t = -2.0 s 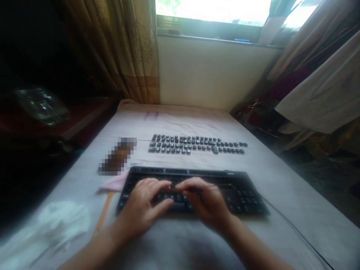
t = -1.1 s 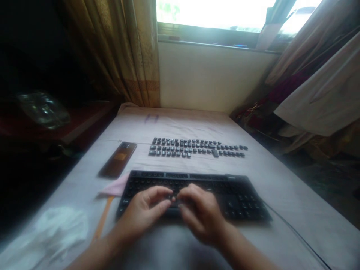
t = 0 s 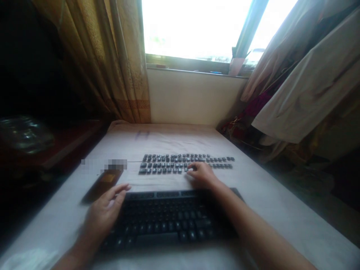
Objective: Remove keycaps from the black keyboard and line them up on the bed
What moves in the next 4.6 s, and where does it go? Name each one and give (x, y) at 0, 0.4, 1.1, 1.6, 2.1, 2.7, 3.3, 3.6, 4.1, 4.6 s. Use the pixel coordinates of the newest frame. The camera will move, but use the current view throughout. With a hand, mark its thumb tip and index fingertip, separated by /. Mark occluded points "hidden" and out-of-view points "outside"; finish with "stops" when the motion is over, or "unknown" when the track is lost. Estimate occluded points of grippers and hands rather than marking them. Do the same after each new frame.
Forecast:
wire keycap puller with black handle: hidden hidden (201, 162) (211, 171) (194, 187) (187, 200) (191, 202) (195, 198) (201, 193) (201, 193)
left hand: (125, 191)/(127, 186) (123, 190)/(125, 186) (124, 192)/(126, 186) (125, 192)/(126, 187) (127, 192)/(128, 188) (126, 193)/(128, 188) (127, 193)/(129, 189) (127, 193)/(130, 189) (128, 193)/(130, 189) (145, 213)/(148, 206)
right hand: (189, 172)/(187, 169) (186, 172)/(185, 168) (192, 162)/(192, 167) (207, 163)/(203, 182) (186, 198)/(186, 197) (182, 210)/(178, 210) (182, 210)/(181, 212) (184, 205)/(184, 206) (190, 198)/(190, 197) (190, 196)/(190, 197)

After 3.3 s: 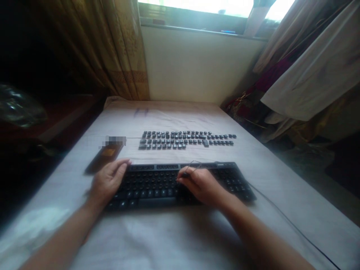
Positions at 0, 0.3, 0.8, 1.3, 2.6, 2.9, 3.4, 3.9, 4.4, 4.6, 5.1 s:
wire keycap puller with black handle: (188, 173) (193, 169) (199, 163) (199, 164) (193, 189) hidden hidden hidden hidden hidden hidden
black keycap: hidden hidden (170, 248) (170, 248) (174, 195) (169, 197) (184, 170) (191, 145) stops
left hand: (126, 164)/(128, 161) (126, 164)/(129, 161) (127, 164)/(129, 161) (143, 180)/(147, 175) (165, 202)/(168, 196) (165, 201)/(168, 195) (156, 192)/(162, 185) (154, 193)/(161, 188) stops
right hand: (180, 178)/(178, 181) (182, 174)/(182, 176) (187, 167)/(187, 168) (188, 166)/(188, 168) (178, 195)/(176, 191) (170, 202)/(169, 196) (186, 171)/(182, 168) (191, 147)/(190, 144) (194, 151)/(194, 150) (197, 150)/(192, 143) (191, 149)/(193, 149)

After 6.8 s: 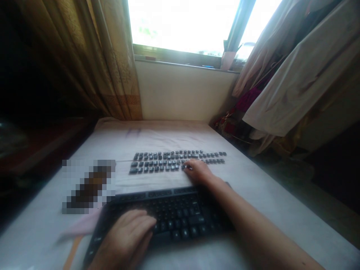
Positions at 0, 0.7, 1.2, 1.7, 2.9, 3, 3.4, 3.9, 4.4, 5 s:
wire keycap puller with black handle: hidden hidden (221, 180) (196, 192) (195, 206) (196, 206) (202, 213) (192, 233) (196, 222) (203, 196)
black keycap: hidden hidden hidden hidden hidden hidden (180, 216) (164, 231) (172, 219) (186, 197)
left hand: (145, 230)/(155, 222) (146, 229)/(155, 221) (155, 243)/(158, 224) (156, 242)/(158, 224) (158, 244)/(161, 223) (158, 244)/(161, 223) (159, 247)/(162, 222) (160, 234)/(163, 225) (167, 223)/(172, 218) (172, 207)/(174, 211)
right hand: (186, 169)/(183, 166) (186, 166)/(184, 164) (216, 167)/(204, 189) (186, 201)/(185, 199) (184, 211)/(181, 212) (186, 209)/(184, 211) (190, 210)/(185, 212) (172, 245)/(165, 245) (182, 224)/(176, 222) (194, 195)/(187, 193)

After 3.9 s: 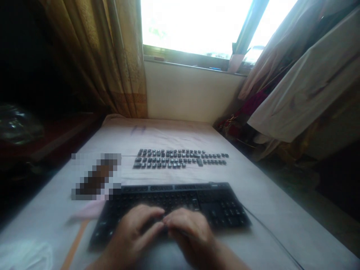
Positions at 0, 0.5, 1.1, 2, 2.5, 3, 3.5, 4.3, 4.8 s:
wire keycap puller with black handle: (190, 223) (194, 213) (202, 191) (198, 197) (200, 198) (196, 202) hidden hidden hidden
black keycap: (164, 220) (171, 211) (186, 191) (183, 197) (182, 200) (180, 201) (179, 201) (190, 165) (189, 165)
left hand: (160, 223)/(163, 215) (167, 214)/(171, 211) (173, 201)/(174, 204) (171, 201)/(173, 205) (179, 208)/(182, 199) (181, 207)/(185, 199) (181, 207)/(182, 199) (167, 197)/(174, 190) (167, 197)/(174, 190)
right hand: (171, 232)/(165, 230) (181, 215)/(175, 212) (194, 190)/(187, 187) (194, 200)/(189, 196) (184, 200)/(183, 203) (183, 204)/(175, 197) (183, 203)/(178, 201) (190, 168)/(187, 164) (190, 168)/(187, 164)

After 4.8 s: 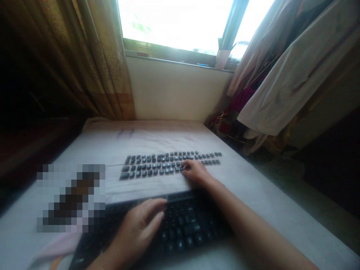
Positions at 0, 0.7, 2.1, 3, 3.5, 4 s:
wire keycap puller with black handle: hidden (232, 186) (199, 217) (189, 214) (196, 213) (194, 215)
left hand: (160, 213)/(167, 204) (160, 225)/(168, 220) (153, 259)/(157, 220) (153, 258)/(157, 220) (153, 258)/(157, 219) (162, 254)/(161, 224)
right hand: (184, 172)/(180, 168) (234, 168)/(215, 186) (185, 220)/(182, 222) (179, 222)/(178, 222) (187, 216)/(183, 220) (181, 221)/(177, 225)

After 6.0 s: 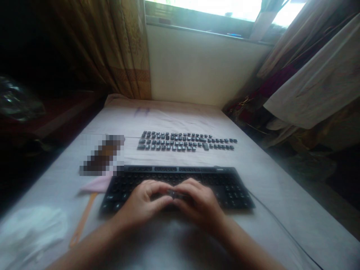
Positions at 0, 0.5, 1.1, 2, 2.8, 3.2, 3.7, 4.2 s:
wire keycap puller with black handle: (190, 195) hidden hidden hidden hidden hidden (244, 157) (214, 169)
black keycap: (172, 194) (172, 195) (174, 195) (200, 147) (200, 148) (199, 149) (203, 147) (203, 147)
left hand: (169, 197)/(173, 193) (172, 200)/(174, 197) (170, 200)/(172, 194) (167, 200)/(173, 196) (166, 198)/(172, 196) (167, 199)/(173, 197) (167, 205)/(176, 197) (168, 207)/(178, 193)
right hand: (176, 197)/(172, 192) (178, 197)/(172, 196) (179, 198)/(174, 195) (201, 150)/(199, 147) (199, 150)/(198, 147) (200, 150)/(199, 149) (251, 141)/(223, 151) (201, 177)/(201, 175)

